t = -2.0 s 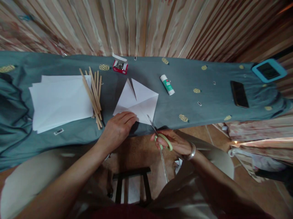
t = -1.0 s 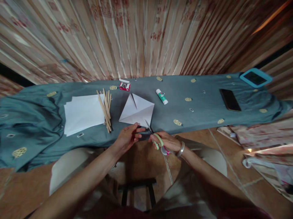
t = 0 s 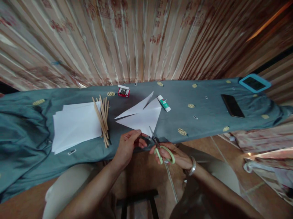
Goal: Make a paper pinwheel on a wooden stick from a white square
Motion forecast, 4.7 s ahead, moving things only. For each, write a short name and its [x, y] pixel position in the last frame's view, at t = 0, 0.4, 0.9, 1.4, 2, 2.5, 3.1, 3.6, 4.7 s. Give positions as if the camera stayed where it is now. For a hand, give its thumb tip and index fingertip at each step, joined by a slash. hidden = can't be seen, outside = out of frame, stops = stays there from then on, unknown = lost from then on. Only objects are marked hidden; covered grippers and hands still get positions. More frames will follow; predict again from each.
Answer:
creased white paper square: [143, 114] [136, 120] [137, 124] [136, 119] [139, 116] [138, 114] [136, 114] stops
green-handled scissors: [157, 144] [157, 145] [156, 148] [156, 150] [157, 151] [156, 150] [155, 148] [154, 147] [154, 145]
left hand: [145, 130]/[148, 138] [145, 137]/[146, 141] [145, 139]/[148, 150] [146, 136]/[147, 142] [150, 133]/[148, 138] [150, 133]/[148, 139] [151, 135]/[148, 140] [149, 135]/[147, 139] [143, 129]/[143, 136]
right hand: [159, 150]/[152, 157] [157, 149]/[151, 155] [158, 153]/[152, 160] [156, 161]/[149, 159] [153, 164]/[151, 158] [152, 163]/[151, 157] stops

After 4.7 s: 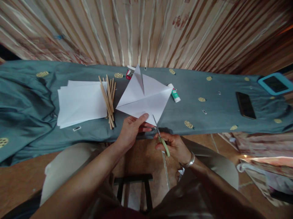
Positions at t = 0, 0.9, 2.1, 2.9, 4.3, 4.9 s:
creased white paper square: [145, 97] [146, 103] [149, 106] [152, 110] [152, 109] [152, 111]
left hand: [152, 114]/[150, 122] [150, 117]/[145, 118] [151, 119]/[147, 119] [153, 122]/[149, 118] [154, 123]/[150, 120] [154, 122]/[149, 116]
right hand: [154, 147]/[154, 142] [156, 146]/[154, 141] [155, 147]/[155, 141] [155, 145]/[155, 142] [156, 144]/[153, 139] [162, 141]/[157, 144]

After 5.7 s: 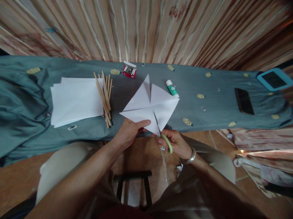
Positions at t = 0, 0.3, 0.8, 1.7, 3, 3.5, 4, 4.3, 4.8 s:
creased white paper square: [150, 105] [151, 105] [151, 105] [150, 105] [137, 105] [146, 97] [145, 93] [151, 94] [141, 84]
green-handled scissors: [161, 132] [161, 132] [161, 131] [160, 130] [160, 130] [159, 125] [162, 124] [159, 126] [160, 128]
left hand: [155, 122]/[149, 117] [156, 122]/[150, 117] [153, 122]/[149, 117] [154, 121]/[149, 116] [136, 109]/[136, 112] [149, 110]/[143, 103] [142, 102]/[139, 98] [150, 106]/[146, 104] [146, 99]/[141, 99]
right hand: [155, 141]/[157, 143] [154, 141]/[159, 144] [154, 141]/[160, 144] [154, 140]/[155, 142] [159, 137]/[158, 140] [158, 129]/[157, 137] [163, 123]/[156, 133] [158, 125]/[153, 136] [160, 132]/[154, 138]

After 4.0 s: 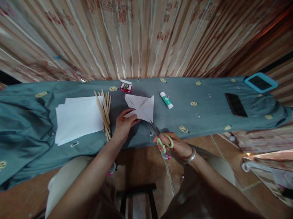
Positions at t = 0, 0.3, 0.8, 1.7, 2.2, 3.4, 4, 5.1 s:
creased white paper square: [141, 107] [147, 107] [137, 100] [144, 106] [144, 106] [141, 103] [141, 103] [144, 106]
left hand: [139, 115]/[136, 111] [147, 118]/[144, 117] [142, 112]/[138, 112] [149, 120]/[145, 119] [149, 121]/[146, 120] [147, 120]/[145, 119] [147, 120]/[145, 118] [149, 122]/[146, 119]
right hand: [159, 134]/[154, 144] [154, 136]/[152, 147] [156, 144]/[152, 149] [160, 141]/[153, 146] [160, 144]/[152, 146] [154, 145]/[152, 145] [152, 146]/[151, 145] [152, 145]/[152, 143]

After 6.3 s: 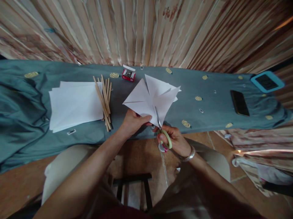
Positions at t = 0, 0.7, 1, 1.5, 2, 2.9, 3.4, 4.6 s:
right hand: [157, 136]/[154, 135] [157, 136]/[153, 135] [156, 136]/[153, 135] [156, 137]/[154, 135] [155, 138]/[155, 135] [155, 139]/[155, 131] [156, 137]/[156, 129] [155, 136]/[157, 134]

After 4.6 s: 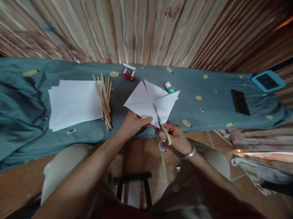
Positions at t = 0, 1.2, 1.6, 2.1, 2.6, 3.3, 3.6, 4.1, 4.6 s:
creased white paper square: [151, 102] [148, 104] [139, 102] [136, 102] [135, 103] [134, 100] [134, 100] [132, 96] [132, 96]
green-handled scissors: [161, 125] [161, 129] [174, 130] [182, 112] [182, 109] [180, 111] stops
green and white glue stick: [170, 90] [170, 90] [170, 90] [170, 90] [170, 90] [169, 87] [162, 78] [147, 104] [143, 98]
left hand: [156, 119]/[151, 114] [152, 116]/[147, 111] [136, 114]/[132, 104] [131, 115]/[113, 88] [137, 122]/[141, 116] [140, 116]/[145, 108] [133, 105]/[132, 89] [142, 115]/[145, 110] [145, 110]/[141, 118]
right hand: [155, 135]/[158, 134] [157, 138]/[155, 136] [174, 141]/[172, 137] [185, 117]/[188, 111] [184, 113]/[188, 110] [168, 90]/[170, 88] [159, 82]/[159, 84] [148, 110]/[145, 105] [144, 95]/[145, 104]

